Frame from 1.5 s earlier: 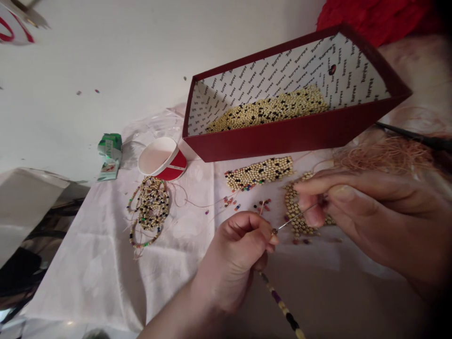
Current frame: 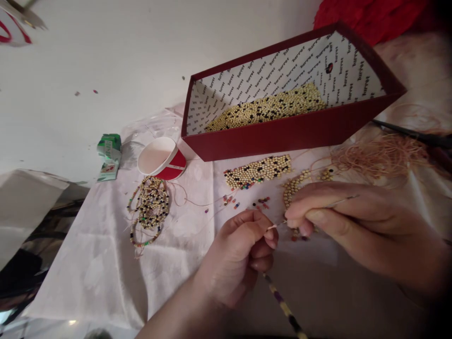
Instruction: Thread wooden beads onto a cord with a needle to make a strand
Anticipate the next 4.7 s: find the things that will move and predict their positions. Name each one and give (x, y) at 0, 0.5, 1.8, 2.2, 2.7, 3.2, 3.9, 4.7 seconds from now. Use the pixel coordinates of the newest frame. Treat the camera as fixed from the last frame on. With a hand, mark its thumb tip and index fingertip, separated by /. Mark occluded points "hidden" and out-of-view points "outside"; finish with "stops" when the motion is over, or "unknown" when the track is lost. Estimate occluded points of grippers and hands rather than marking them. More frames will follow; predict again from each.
multicolored beaded cord strand: (280, 299) (286, 306) (288, 305) (296, 286) (279, 301) (305, 291) (302, 291) (247, 294)
long metal beading needle: (319, 209) (344, 182) (322, 192) (311, 191) (328, 176) (307, 188) (289, 194) (295, 170)
left hand: (276, 226)/(271, 241) (274, 233)/(275, 244) (277, 226)/(270, 236) (276, 219)/(284, 234) (284, 226)/(280, 247) (276, 220)/(274, 238) (273, 216)/(279, 231) (217, 213)/(222, 229)
right hand: (301, 208)/(294, 229) (322, 185)/(301, 211) (307, 198)/(306, 233) (295, 197)/(310, 237) (315, 179)/(322, 222) (298, 185)/(311, 226) (286, 200)/(293, 226) (288, 177)/(283, 190)

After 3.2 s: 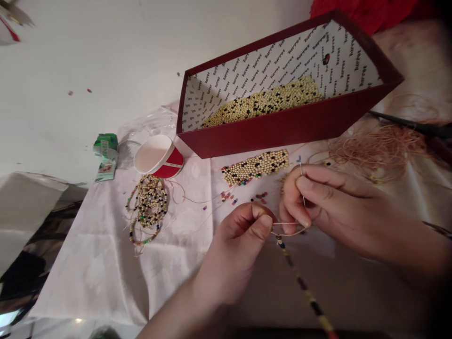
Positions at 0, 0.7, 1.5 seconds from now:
multicolored beaded cord strand: (301, 283) (298, 283) (244, 288)
long metal beading needle: (302, 181) (285, 188) (291, 164)
left hand: (272, 214)/(271, 232) (269, 210)/(276, 225) (213, 209)/(218, 225)
right hand: (293, 179)/(306, 220) (282, 194)/(289, 220) (284, 171)/(279, 184)

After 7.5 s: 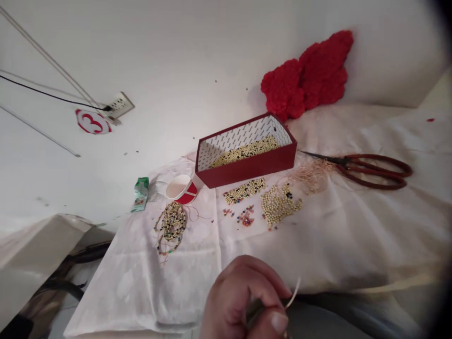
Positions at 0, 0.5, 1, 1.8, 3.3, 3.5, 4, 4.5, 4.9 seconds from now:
multicolored beaded cord strand: hidden hidden hidden (280, 257) (267, 269) stops
long metal beading needle: hidden hidden (314, 258) (309, 218) (280, 246) (278, 243) (297, 234) (287, 245) (283, 244)

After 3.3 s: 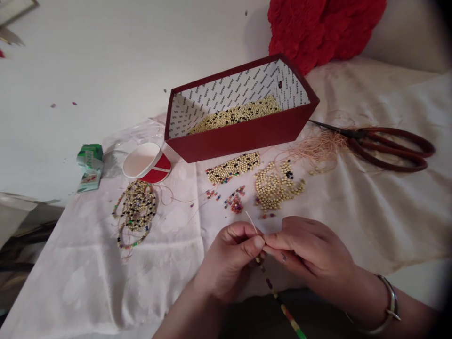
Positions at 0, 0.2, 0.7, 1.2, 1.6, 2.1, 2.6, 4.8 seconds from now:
multicolored beaded cord strand: (269, 283) (269, 286) (268, 287) (269, 287) (269, 285) (266, 279) (264, 277) (252, 303)
long metal beading needle: (286, 250) (285, 246) (324, 245) (306, 258) (299, 256) (291, 241) (283, 235) hidden
left hand: (265, 239)/(261, 243) (261, 235)/(255, 245) (258, 233)/(259, 243) (257, 230)/(256, 247) (257, 231)/(252, 245) (251, 225)/(248, 243) (251, 225)/(251, 236) (262, 239)/(258, 251)
right hand: (271, 245)/(266, 251) (268, 240)/(261, 246) (302, 239)/(281, 239) (286, 254)/(264, 250) (282, 251)/(256, 241) (272, 239)/(248, 230) (266, 235)/(244, 227) unknown

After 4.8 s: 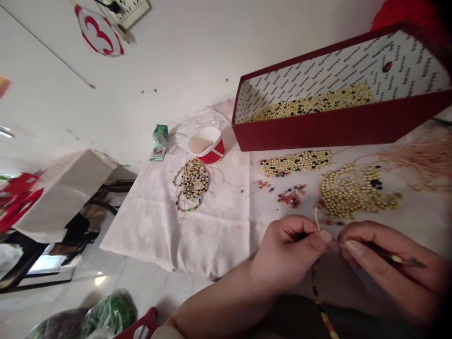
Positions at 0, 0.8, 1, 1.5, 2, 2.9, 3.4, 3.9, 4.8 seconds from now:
multicolored beaded cord strand: (316, 292) (317, 294) (312, 290) (322, 290) (327, 298) (328, 298) (325, 295) stops
long metal beading needle: hidden (376, 254) (375, 251) (384, 249) (405, 268) (405, 255) (413, 258) (431, 269) (431, 270)
left hand: (344, 235)/(324, 248) (333, 231)/(329, 246) (327, 227)/(324, 242) (335, 233)/(331, 249) (351, 247)/(335, 259) (351, 248)/(334, 257) (337, 239)/(332, 253) (337, 239)/(341, 256) (344, 243)/(341, 258)

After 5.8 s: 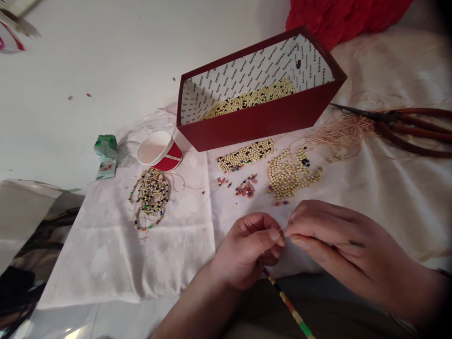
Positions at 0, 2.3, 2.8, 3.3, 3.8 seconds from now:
long metal beading needle: (325, 239) hidden (303, 234) (303, 222) (306, 228)
left hand: (281, 232)/(277, 243) (272, 224)/(268, 247) (270, 223)/(268, 246) (271, 223)/(270, 246) (272, 224)/(274, 246)

